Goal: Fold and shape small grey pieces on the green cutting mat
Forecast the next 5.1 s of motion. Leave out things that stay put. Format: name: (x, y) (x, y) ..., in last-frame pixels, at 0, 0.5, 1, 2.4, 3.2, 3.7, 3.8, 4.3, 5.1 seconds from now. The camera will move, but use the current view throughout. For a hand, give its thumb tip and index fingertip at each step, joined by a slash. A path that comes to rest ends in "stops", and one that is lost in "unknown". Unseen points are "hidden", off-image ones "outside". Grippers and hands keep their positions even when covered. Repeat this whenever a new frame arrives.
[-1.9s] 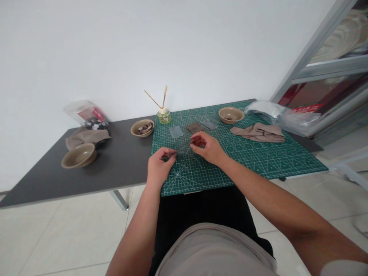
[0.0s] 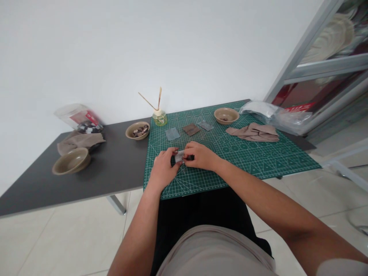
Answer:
left hand: (180, 161)/(179, 151) (181, 162)/(182, 158) (181, 162)/(182, 159) (181, 161)/(182, 159) (179, 161)/(180, 155) (179, 161)/(181, 154) (179, 161)/(181, 154) (179, 161)/(182, 152) (180, 161)/(180, 158)
right hand: (184, 160)/(187, 161) (185, 156)/(184, 155) (187, 151)/(184, 148) (180, 133)/(181, 125) (182, 161)/(182, 160) (182, 159)/(183, 159) (181, 160)/(182, 160) (183, 159)/(183, 155) (183, 162)/(180, 155)

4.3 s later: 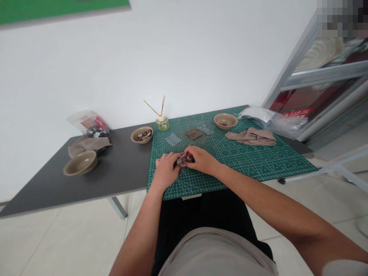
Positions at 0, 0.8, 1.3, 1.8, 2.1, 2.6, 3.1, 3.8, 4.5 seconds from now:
grey sandpaper piece: (181, 161) (180, 161) (181, 162) (181, 161) (181, 162) (182, 161) (180, 162) (183, 160) (186, 151)
left hand: (181, 164)/(184, 156) (181, 163)/(182, 161) (179, 163)/(182, 159) (178, 164)/(182, 158) (178, 164)/(182, 158) (178, 164)/(181, 156) (182, 164)/(183, 157) (175, 160)/(173, 158) (173, 157)/(174, 153)
right hand: (185, 162)/(184, 158) (184, 165)/(182, 158) (184, 165)/(185, 166) (183, 162)/(185, 163) (184, 163)/(186, 164) (185, 159)/(186, 160) (184, 162)/(184, 162) (186, 162)/(185, 155) (190, 152)/(189, 150)

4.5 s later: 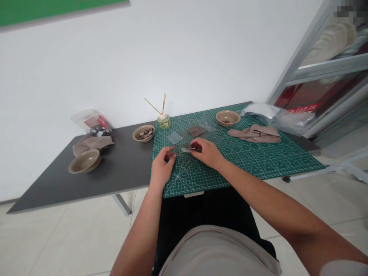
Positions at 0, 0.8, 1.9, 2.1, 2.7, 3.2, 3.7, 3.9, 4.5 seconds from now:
left hand: (175, 155)/(175, 151) (182, 153)/(178, 154) (180, 154)/(179, 156) (180, 153)/(177, 156) (180, 154)/(177, 158) (180, 154)/(177, 157) (180, 153)/(176, 157) (180, 153)/(176, 158) (182, 153)/(177, 149)
right hand: (191, 150)/(190, 148) (191, 148)/(180, 144) (185, 158)/(176, 150) (185, 158)/(175, 150) (185, 159)/(175, 152) (186, 158)/(175, 151) (186, 157)/(176, 149) (186, 158)/(176, 150) (191, 150)/(182, 143)

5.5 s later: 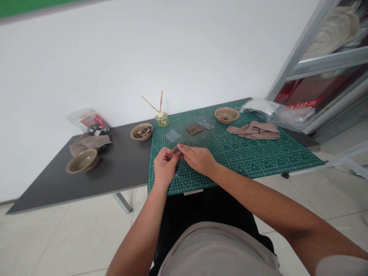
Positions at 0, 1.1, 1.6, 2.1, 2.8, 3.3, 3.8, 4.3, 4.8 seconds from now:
left hand: (179, 153)/(175, 156) (178, 154)/(176, 157) (178, 153)/(175, 156) (179, 152)/(178, 149) (181, 154)/(181, 148) stops
right hand: (184, 154)/(175, 147) (184, 156)/(173, 150) (184, 156)/(175, 149) (188, 150)/(181, 147) (185, 153)/(180, 151) (181, 154)/(182, 154) stops

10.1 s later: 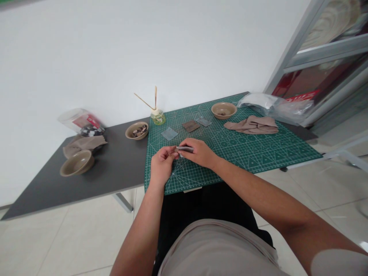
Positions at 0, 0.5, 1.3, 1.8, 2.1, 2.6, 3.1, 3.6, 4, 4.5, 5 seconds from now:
grey sandpaper piece: (184, 150) (184, 150) (185, 150) (184, 150) (185, 147) (180, 149) (174, 149) (174, 149) (175, 149) (180, 146) (178, 148)
left hand: (177, 152)/(177, 150) (177, 153)/(177, 150) (177, 154)/(177, 152) (176, 154)/(176, 152) (176, 152)/(173, 149) (177, 151)/(173, 149) (174, 151)/(172, 152) (175, 152)/(173, 154) (176, 152)/(173, 154) (174, 150)/(169, 150) (177, 151)/(174, 150)
right hand: (179, 152)/(179, 151) (179, 153)/(180, 151) (182, 151)/(182, 152) (181, 151)/(180, 152) (182, 149)/(181, 150) (181, 150)/(174, 148) (180, 154)/(168, 148) (181, 155)/(169, 148) (182, 155)/(170, 146) (185, 149)/(175, 139) (184, 151)/(172, 142)

